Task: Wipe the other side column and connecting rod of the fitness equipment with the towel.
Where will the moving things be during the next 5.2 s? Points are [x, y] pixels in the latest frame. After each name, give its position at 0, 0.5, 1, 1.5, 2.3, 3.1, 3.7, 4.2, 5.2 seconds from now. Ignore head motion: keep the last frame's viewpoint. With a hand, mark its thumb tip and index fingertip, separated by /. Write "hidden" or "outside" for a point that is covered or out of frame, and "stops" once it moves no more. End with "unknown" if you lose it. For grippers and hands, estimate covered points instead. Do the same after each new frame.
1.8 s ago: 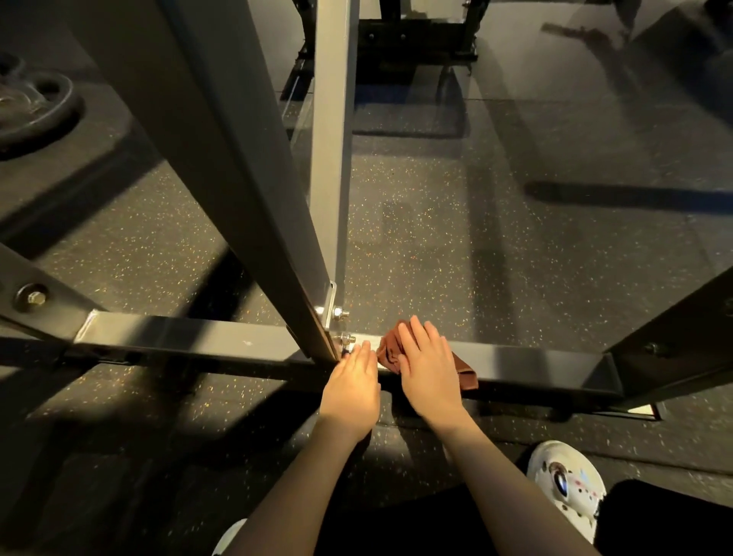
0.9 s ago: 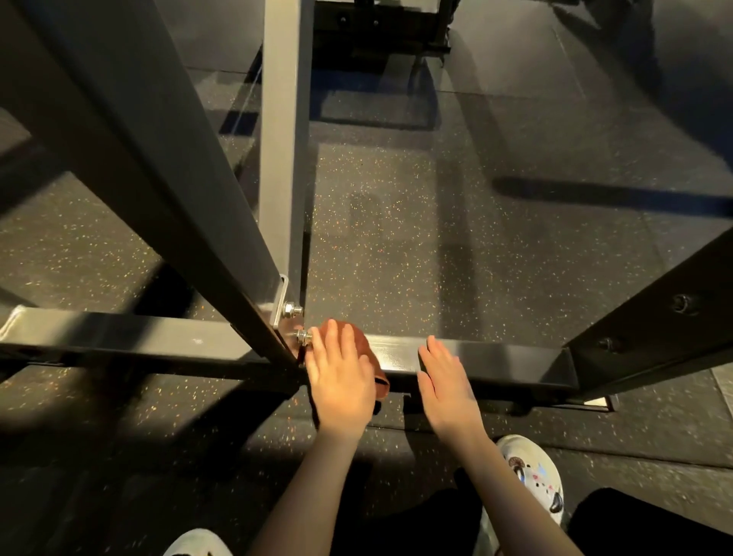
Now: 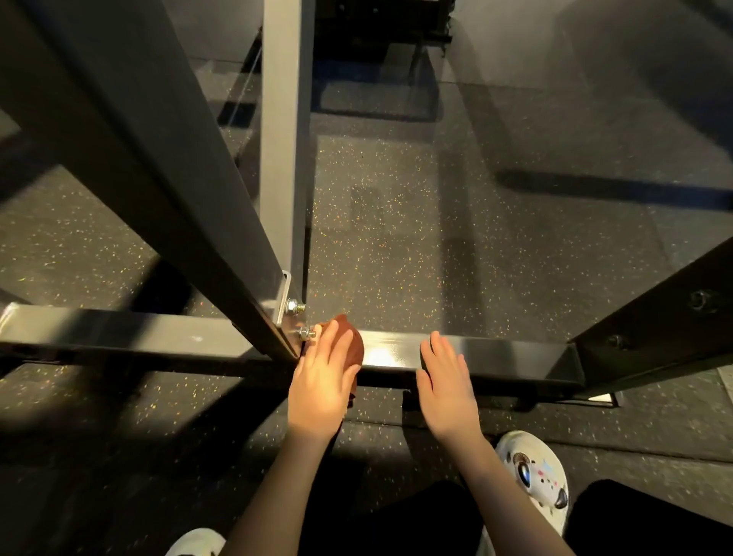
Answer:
reddish-brown towel: [341, 347] [342, 349] [275, 380] [198, 335] [166, 326] [215, 339] [204, 337] [198, 335] [204, 328]
left hand: [353, 362]/[347, 336] [352, 376]/[344, 343] [281, 393]/[275, 365] [208, 332]/[202, 304] [139, 316]/[141, 295] [161, 354]/[149, 327] [152, 342]/[142, 315] stops
right hand: [425, 362]/[427, 331] [414, 375]/[422, 335] [361, 401]/[354, 379] [230, 383]/[229, 346] [163, 335]/[162, 302] [219, 368]/[223, 355] [203, 359]/[194, 346] [185, 352]/[202, 336] [210, 356]/[209, 331]

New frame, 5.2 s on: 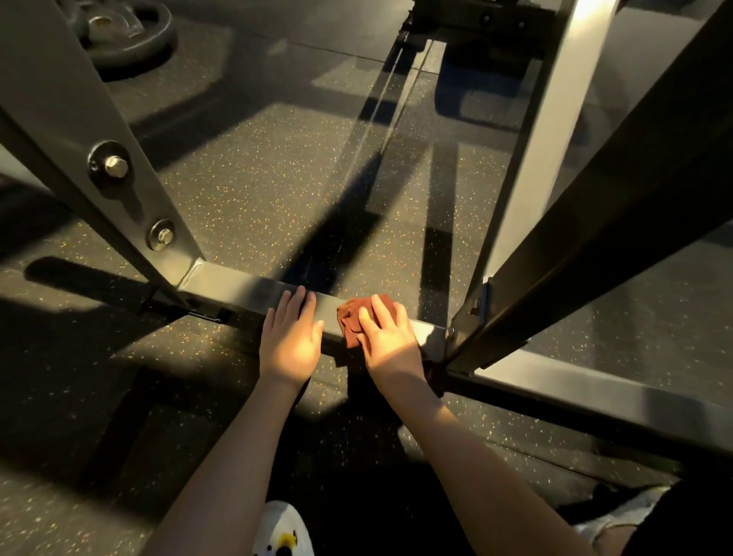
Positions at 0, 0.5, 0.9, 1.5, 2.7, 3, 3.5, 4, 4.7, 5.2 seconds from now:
reddish-brown towel: [364, 318] [424, 385] outside hidden hidden hidden hidden hidden hidden hidden
left hand: [315, 318]/[306, 289] [327, 361]/[333, 360] [695, 502]/[662, 513] unknown
right hand: [368, 347]/[368, 321] [427, 397]/[423, 363] outside unknown

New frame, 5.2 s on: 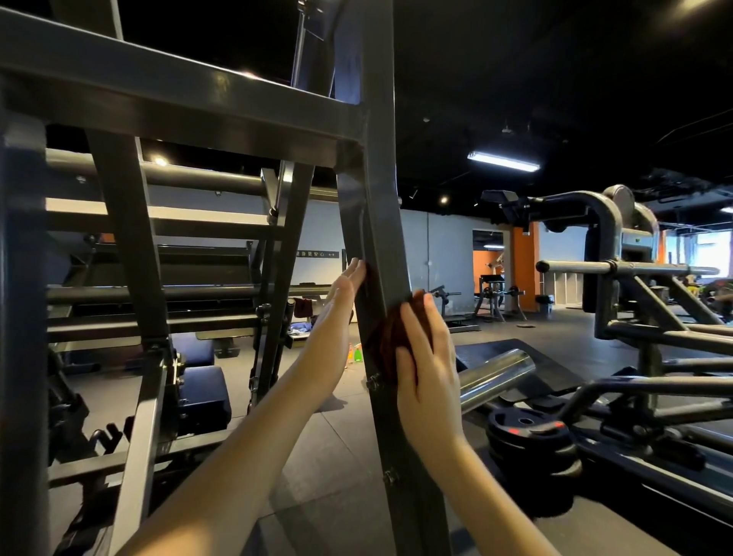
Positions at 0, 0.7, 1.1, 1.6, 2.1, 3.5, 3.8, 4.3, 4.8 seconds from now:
reddish-brown towel: [401, 330] [405, 360] [413, 413] [415, 430] [421, 439] [432, 451] [425, 455] [435, 495] [423, 493]
left hand: [364, 298]/[373, 276] [384, 360]/[386, 348] [368, 369]/[379, 340] [387, 367]/[389, 340] [373, 367]/[388, 343] [365, 371]/[370, 341] stops
right hand: [400, 342]/[402, 300] [396, 375]/[397, 331] [405, 437]/[410, 391] [411, 452]/[416, 405] [418, 456]/[419, 411] [427, 468]/[433, 438] [416, 472]/[424, 445] [400, 505]/[402, 470] [417, 524]/[428, 477]

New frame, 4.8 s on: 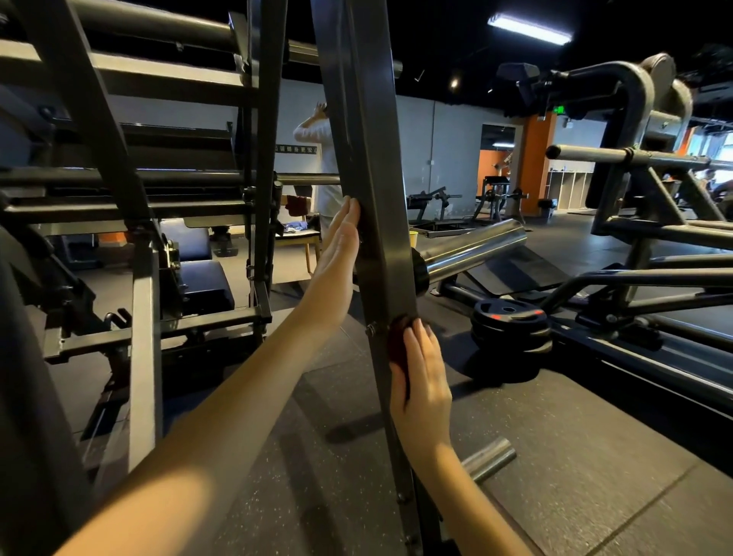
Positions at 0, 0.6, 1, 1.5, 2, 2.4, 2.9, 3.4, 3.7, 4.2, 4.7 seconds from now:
reddish-brown towel: [402, 342] [409, 337] [414, 379] [419, 381] [418, 373] [420, 408] [414, 382] [416, 403] [421, 424] [410, 390] [409, 371]
left hand: [349, 228]/[358, 200] [373, 351]/[384, 332] [381, 378]/[390, 346] [385, 378]/[390, 349] [380, 376]/[383, 347] [380, 379]/[381, 349] [381, 379]/[381, 348] [380, 376]/[380, 346] [382, 378]/[382, 347] stops
right hand: [395, 365]/[408, 328] [393, 354]/[422, 309] [411, 391]/[420, 359] [415, 389]/[422, 367] [414, 389]/[421, 367] [411, 418]/[418, 402] [410, 401]/[418, 383] [410, 418]/[420, 404] [408, 432]/[418, 420] [407, 404]/[415, 390] [401, 381]/[415, 366]

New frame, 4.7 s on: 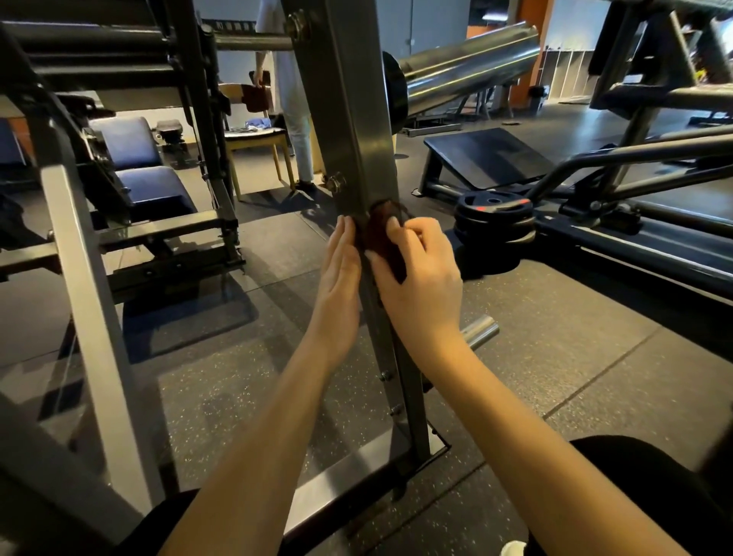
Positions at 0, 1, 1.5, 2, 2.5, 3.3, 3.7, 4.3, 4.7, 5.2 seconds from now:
reddish-brown towel: [386, 234] [406, 324] [416, 362] [414, 359] [414, 359] [407, 357] [417, 337] [421, 390] [414, 383] [411, 355]
left hand: [353, 245]/[356, 211] [363, 300]/[375, 288] [366, 305]/[377, 294] [366, 307]/[376, 296] [363, 308]/[377, 294] [364, 312]/[373, 295] [367, 315]/[374, 294] [370, 326]/[371, 300] stops
right hand: [376, 245]/[392, 228] [397, 334]/[405, 311] [410, 368]/[413, 356] [403, 364]/[410, 352] [400, 362]/[406, 352] [397, 362]/[407, 356] [407, 341]/[415, 323] [412, 393]/[430, 362] [402, 394]/[426, 359] [402, 362]/[413, 326]

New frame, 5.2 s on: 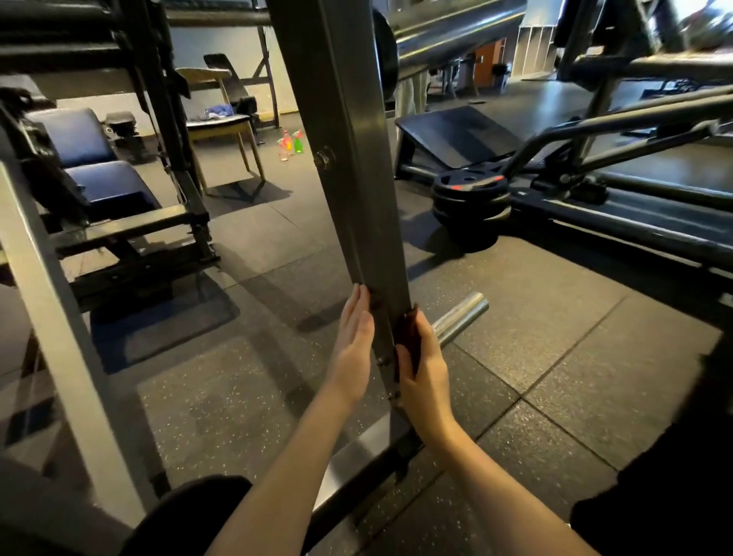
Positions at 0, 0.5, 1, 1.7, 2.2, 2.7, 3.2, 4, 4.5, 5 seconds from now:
reddish-brown towel: [410, 337] [419, 282] [405, 254] [401, 268] [392, 273] [389, 250] [388, 224] [387, 223] [390, 252] [407, 309]
left hand: [368, 309]/[367, 281] [373, 313]/[368, 285] [378, 280]/[363, 274] [400, 283]/[366, 205] [400, 332]/[374, 263] [395, 331]/[375, 258] [394, 325]/[373, 257] stops
right hand: [401, 344]/[409, 307] [410, 284]/[410, 268] [406, 261]/[393, 242] [406, 275]/[387, 256] [394, 274]/[375, 260] [388, 255]/[376, 241] [391, 232]/[379, 212] [390, 226]/[377, 210] [395, 264]/[387, 251] [409, 317]/[405, 310]

